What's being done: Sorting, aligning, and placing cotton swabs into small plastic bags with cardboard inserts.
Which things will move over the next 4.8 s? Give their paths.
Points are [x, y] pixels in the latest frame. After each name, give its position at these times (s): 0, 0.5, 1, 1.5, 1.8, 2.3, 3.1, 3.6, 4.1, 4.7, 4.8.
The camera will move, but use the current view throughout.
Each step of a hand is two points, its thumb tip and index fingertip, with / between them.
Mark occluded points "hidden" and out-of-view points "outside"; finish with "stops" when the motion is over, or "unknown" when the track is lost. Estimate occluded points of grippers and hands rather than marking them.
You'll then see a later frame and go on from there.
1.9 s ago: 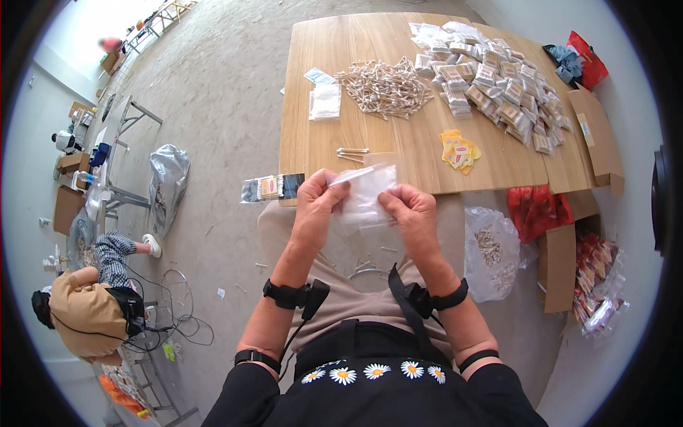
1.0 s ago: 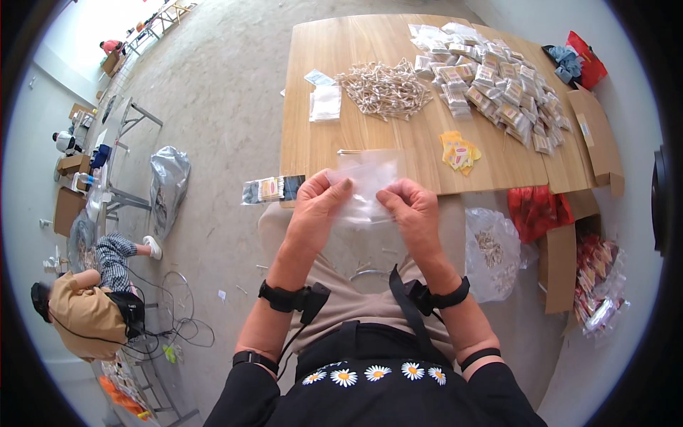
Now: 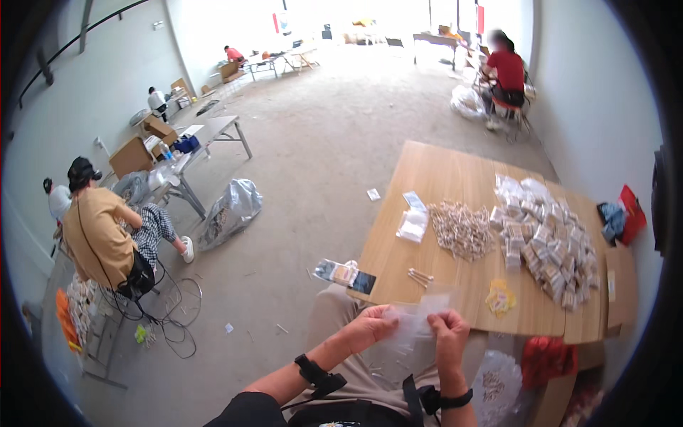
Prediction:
thin bunch of clear plastic bags: [412, 322] [405, 298] [406, 301] [417, 302] [409, 308] [416, 298] [404, 292] [404, 287] [410, 216] stops
left hand: [394, 318]/[400, 314] [384, 291]/[380, 291] [388, 305]/[388, 298] [396, 311]/[395, 307] [384, 306]/[388, 298] [404, 305]/[401, 291] [394, 286]/[406, 288] [398, 287]/[406, 289] [406, 224]/[403, 218] [469, 188]/[467, 172] [485, 193]/[483, 175]
right hand: [431, 316]/[430, 322] [435, 301]/[427, 305] [431, 296]/[421, 292] [427, 295]/[416, 296] [434, 303]/[427, 301] [407, 307]/[405, 303] [396, 315]/[396, 319] [392, 308]/[396, 304] [522, 309]/[524, 316] stops

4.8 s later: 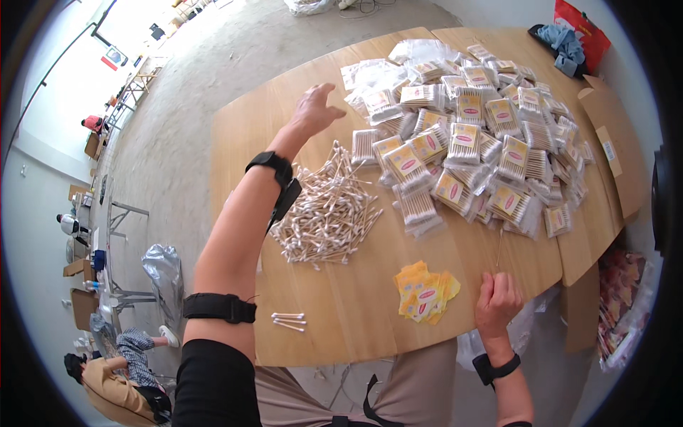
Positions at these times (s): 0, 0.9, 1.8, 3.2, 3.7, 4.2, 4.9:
thick bunch of clear plastic bags: [366, 78] [376, 68] [234, 379] [337, 344] [297, 385] [304, 395] [304, 413]
left hand: [344, 113]/[329, 88] [366, 69]/[359, 66] [233, 370]/[234, 345] [327, 338]/[351, 310] [296, 370]/[306, 353] [295, 394]/[315, 374] [320, 413]/[330, 397]
right hand: [488, 275]/[495, 286] [486, 281]/[492, 294] [348, 364]/[364, 358] [351, 335]/[352, 322] [308, 384]/[330, 362] [307, 389]/[304, 373] [300, 402]/[290, 388]

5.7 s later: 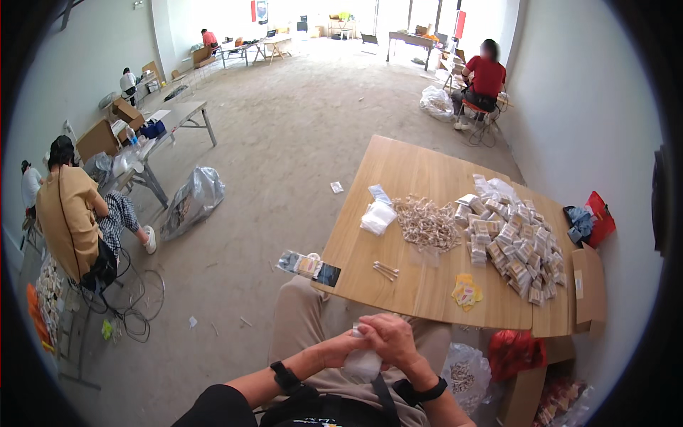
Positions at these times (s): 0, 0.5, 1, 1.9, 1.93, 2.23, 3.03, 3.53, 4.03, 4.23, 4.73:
thick bunch of clear plastic bags: [364, 353] [366, 337] [369, 327] [367, 290] [367, 290] [361, 301] [367, 312] [359, 313] [360, 309] [362, 303] [363, 309]
left hand: [375, 343]/[383, 337] [373, 322]/[384, 331] [378, 315]/[386, 309] [375, 290]/[382, 276] [373, 289]/[380, 276] [367, 292]/[375, 288] [376, 311]/[381, 306] [368, 306]/[375, 307] [372, 315]/[376, 305] [370, 312]/[374, 298] [375, 320]/[377, 302]
right hand: [364, 329]/[364, 321] [443, 375]/[584, 297] [372, 313]/[384, 288] [366, 310]/[379, 300] [368, 310]/[381, 300] [384, 316]/[398, 305] [389, 319]/[384, 311] [432, 293]/[428, 294] [420, 291]/[418, 287] [397, 306]/[395, 302] [386, 307]/[391, 294]

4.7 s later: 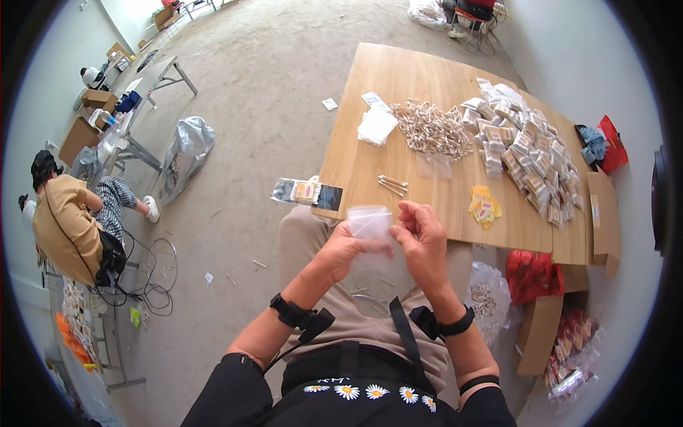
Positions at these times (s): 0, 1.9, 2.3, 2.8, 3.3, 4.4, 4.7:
thick bunch of clear plastic bags: [370, 234] [358, 222] [367, 225] [370, 220] [368, 222] [376, 227] [376, 227]
left hand: [386, 246]/[386, 223] [372, 225]/[371, 212] [384, 229]/[381, 214] [394, 229]/[388, 215] [385, 236]/[385, 217] [371, 246]/[379, 219] [375, 241]/[380, 212]
right hand: [396, 229]/[401, 213] [407, 242]/[406, 237] [420, 204]/[417, 206] [406, 210]/[409, 213] [418, 212]/[424, 205] [413, 222]/[404, 209] [402, 218]/[404, 218]

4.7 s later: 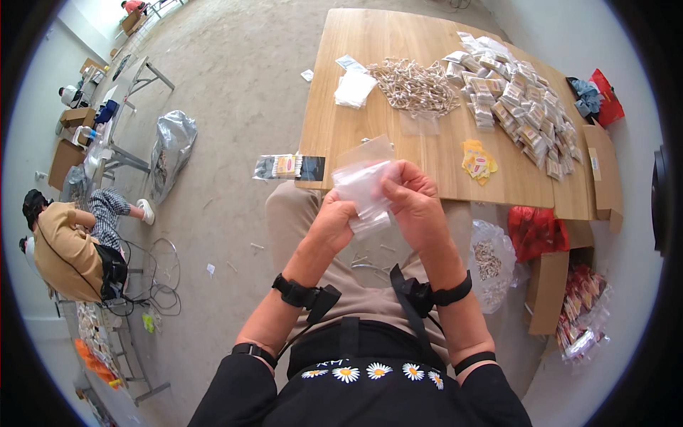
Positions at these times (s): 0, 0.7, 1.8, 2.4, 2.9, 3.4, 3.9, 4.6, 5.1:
thick bunch of clear plastic bags: [363, 194] [351, 195] [351, 201] [364, 205] [349, 202] [361, 208] [359, 195] [341, 180] [354, 185]
clear zip plastic bag: [363, 165] [432, 161] [431, 167] [431, 167] [431, 167] [434, 173] hidden hidden hidden
left hand: [365, 209]/[368, 178] [360, 209]/[366, 176] [367, 208]/[364, 192] [353, 189]/[368, 189] [343, 183]/[358, 182] [359, 194]/[369, 190] [352, 178]/[368, 176] [327, 163]/[343, 158] [362, 181]/[368, 166]
right hand: [388, 181]/[390, 181] [438, 165]/[439, 164] [408, 190]/[409, 191] [383, 188]/[381, 195] [407, 187]/[421, 179] [428, 186]/[445, 180] [363, 202]/[372, 197] [359, 204]/[372, 192] [388, 193]/[401, 176]

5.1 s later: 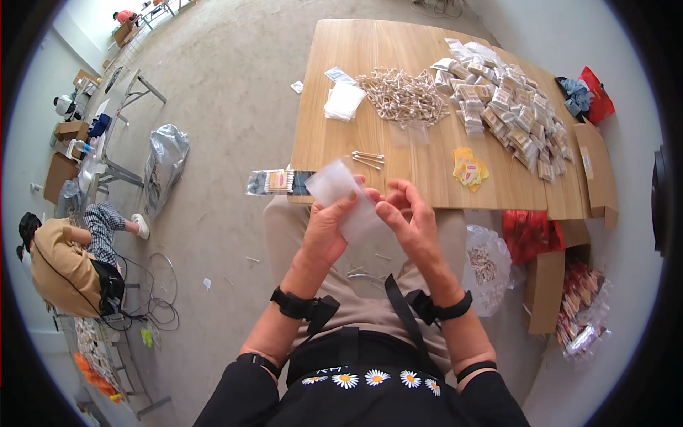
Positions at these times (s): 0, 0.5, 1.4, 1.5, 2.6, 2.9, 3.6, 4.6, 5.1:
thick bunch of clear plastic bags: [344, 200] [372, 263] [375, 196] [370, 194] [344, 101] stops
single clear plastic bag: [410, 133] [410, 133] [410, 133] [410, 133] [410, 133] [425, 142] [346, 203] [352, 95] [352, 95]
small bunch of cotton swabs: [367, 159] [367, 159] [367, 159] [367, 159] [367, 159] [367, 159] [367, 159] [368, 166] [365, 175]
left hand: [352, 195]/[358, 180] [379, 264]/[392, 252] [368, 197]/[371, 188] [367, 195]/[369, 185] [310, 127]/[304, 122] [342, 232]/[341, 228] [351, 206]/[348, 205] [325, 102]/[312, 96] [384, 224]/[374, 173]
right hand: [378, 206]/[390, 188] [365, 254]/[357, 224] [380, 203]/[379, 207] [376, 201]/[375, 203] [423, 150]/[443, 145] [437, 156]/[445, 161] [360, 220]/[363, 224] [378, 179]/[381, 166] [396, 145]/[400, 138]

